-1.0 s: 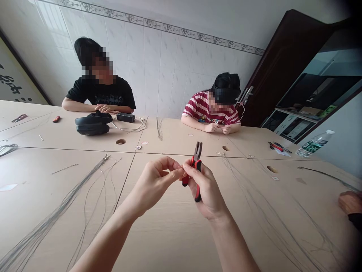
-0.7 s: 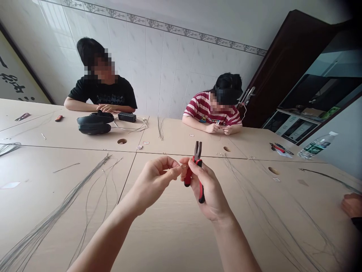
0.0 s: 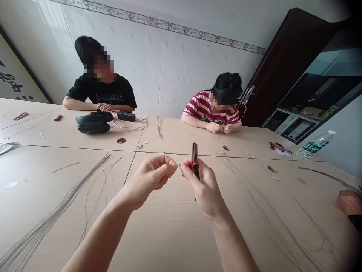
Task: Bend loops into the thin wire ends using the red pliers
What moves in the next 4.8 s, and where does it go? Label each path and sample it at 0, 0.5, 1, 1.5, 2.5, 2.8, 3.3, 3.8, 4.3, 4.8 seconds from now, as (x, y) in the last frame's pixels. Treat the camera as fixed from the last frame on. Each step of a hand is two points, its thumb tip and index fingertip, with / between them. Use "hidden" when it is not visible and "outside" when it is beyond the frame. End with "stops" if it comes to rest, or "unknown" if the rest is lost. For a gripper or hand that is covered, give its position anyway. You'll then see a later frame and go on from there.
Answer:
thin wire strand: (178, 165) (178, 166) (179, 169) (180, 169) (180, 168) (182, 169) (180, 166) (178, 169) (170, 180) (170, 184)
left hand: (177, 164)/(171, 173) (175, 164)/(170, 172) (178, 169)/(172, 176) (176, 169)/(172, 178) (176, 168)/(175, 172) (180, 171)/(178, 176) (176, 166)/(173, 176) (178, 167)/(174, 178) (175, 165)/(177, 171) (175, 168)/(177, 174)

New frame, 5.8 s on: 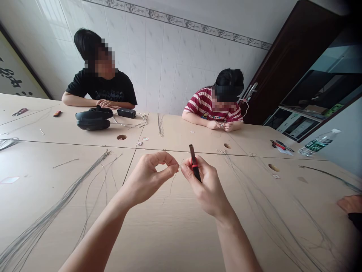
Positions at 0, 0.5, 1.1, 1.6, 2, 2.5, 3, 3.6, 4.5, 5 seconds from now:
red and black pliers: (195, 165) (195, 164) (195, 163) (183, 156) (179, 154) (179, 154) (181, 154) (181, 154) (181, 155) (183, 156)
thin wire strand: (172, 183) (172, 182) (172, 181) (161, 175) (157, 172) stops
left hand: (176, 166)/(176, 173) (176, 164)/(176, 171) (176, 163)/(178, 169) (166, 158)/(172, 160) (165, 157)/(168, 157) (167, 156)/(169, 161) (167, 157)/(169, 163) (168, 157)/(169, 163) (167, 156)/(167, 163) (165, 154)/(168, 164)
right hand: (182, 165)/(187, 174) (182, 163)/(187, 173) (182, 162)/(188, 173) (171, 157)/(175, 165) (168, 155)/(171, 161) (168, 157)/(170, 162) (170, 157)/(172, 165) (170, 157)/(171, 164) (170, 158)/(173, 164) (171, 157)/(174, 164)

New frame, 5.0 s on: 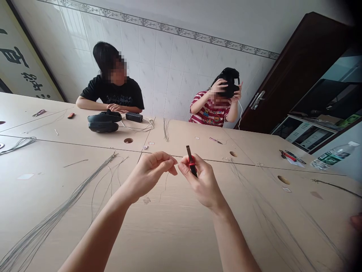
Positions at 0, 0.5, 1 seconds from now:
left hand: (174, 160)/(176, 170) (176, 163)/(174, 170) (165, 149)/(177, 154)

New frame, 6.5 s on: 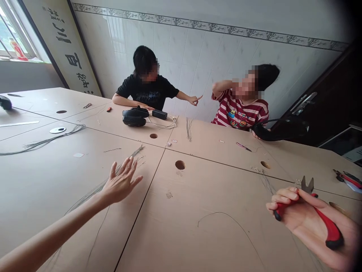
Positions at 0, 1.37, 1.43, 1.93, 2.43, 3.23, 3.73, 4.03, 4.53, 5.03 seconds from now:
red and black pliers: hidden (293, 199) (292, 198) (293, 200) (287, 196) (264, 179) (262, 176) (256, 175) (240, 178) (227, 167)
thin wire strand: hidden (242, 225) (241, 224) (248, 234) (250, 234) (274, 258) (244, 265) (222, 232) (215, 223) (212, 208)
left hand: (140, 173)/(137, 160) (148, 175)/(147, 158) (143, 195)/(148, 174) unknown

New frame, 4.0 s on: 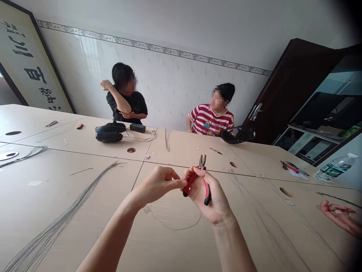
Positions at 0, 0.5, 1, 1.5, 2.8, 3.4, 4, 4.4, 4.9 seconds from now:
red and black pliers: (200, 175) (191, 180) (182, 173) (180, 171) (170, 175) (170, 168) (169, 171) (172, 169) (182, 166)
thin wire strand: (175, 229) (168, 222) (164, 208) (161, 203) (149, 192) (151, 191) (150, 191) (154, 191) (160, 194)
left hand: (188, 180)/(179, 189) (173, 167)/(172, 178) (174, 159)/(173, 171) (170, 154)/(168, 168) (164, 150)/(159, 166) (161, 149)/(157, 164) (159, 148)/(156, 163) (157, 147)/(155, 162) (164, 153)/(165, 158)
right hand: (194, 168)/(193, 172) (186, 172)/(184, 173) (176, 167)/(173, 169) (175, 165)/(172, 168) (165, 168)/(164, 174) (166, 162)/(167, 170) (164, 166)/(161, 169) (164, 164)/(165, 167) (170, 162)/(172, 168)

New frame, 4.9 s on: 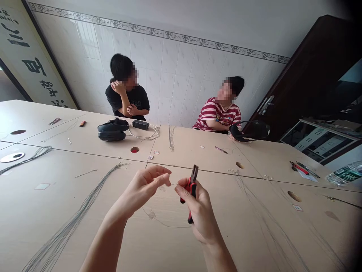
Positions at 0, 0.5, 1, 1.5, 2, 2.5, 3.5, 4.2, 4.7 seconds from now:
thin wire strand: (167, 225) (169, 225) (169, 225) (169, 224) (171, 224) (172, 223) stops
left hand: (171, 175)/(171, 177) (176, 183)/(173, 190) (175, 177)/(169, 186) (178, 181)/(173, 190) (178, 184)/(173, 193) (178, 181)/(175, 192) (180, 186)/(176, 192) (178, 185)/(174, 195) (176, 186)/(177, 190)
right hand: (178, 185)/(180, 190) (178, 186)/(178, 190) (180, 185)/(181, 190) (180, 185)/(181, 192) (182, 185)/(183, 194) (185, 185)/(188, 195) (184, 186)/(186, 198) (182, 187)/(187, 198) (185, 186)/(189, 198)

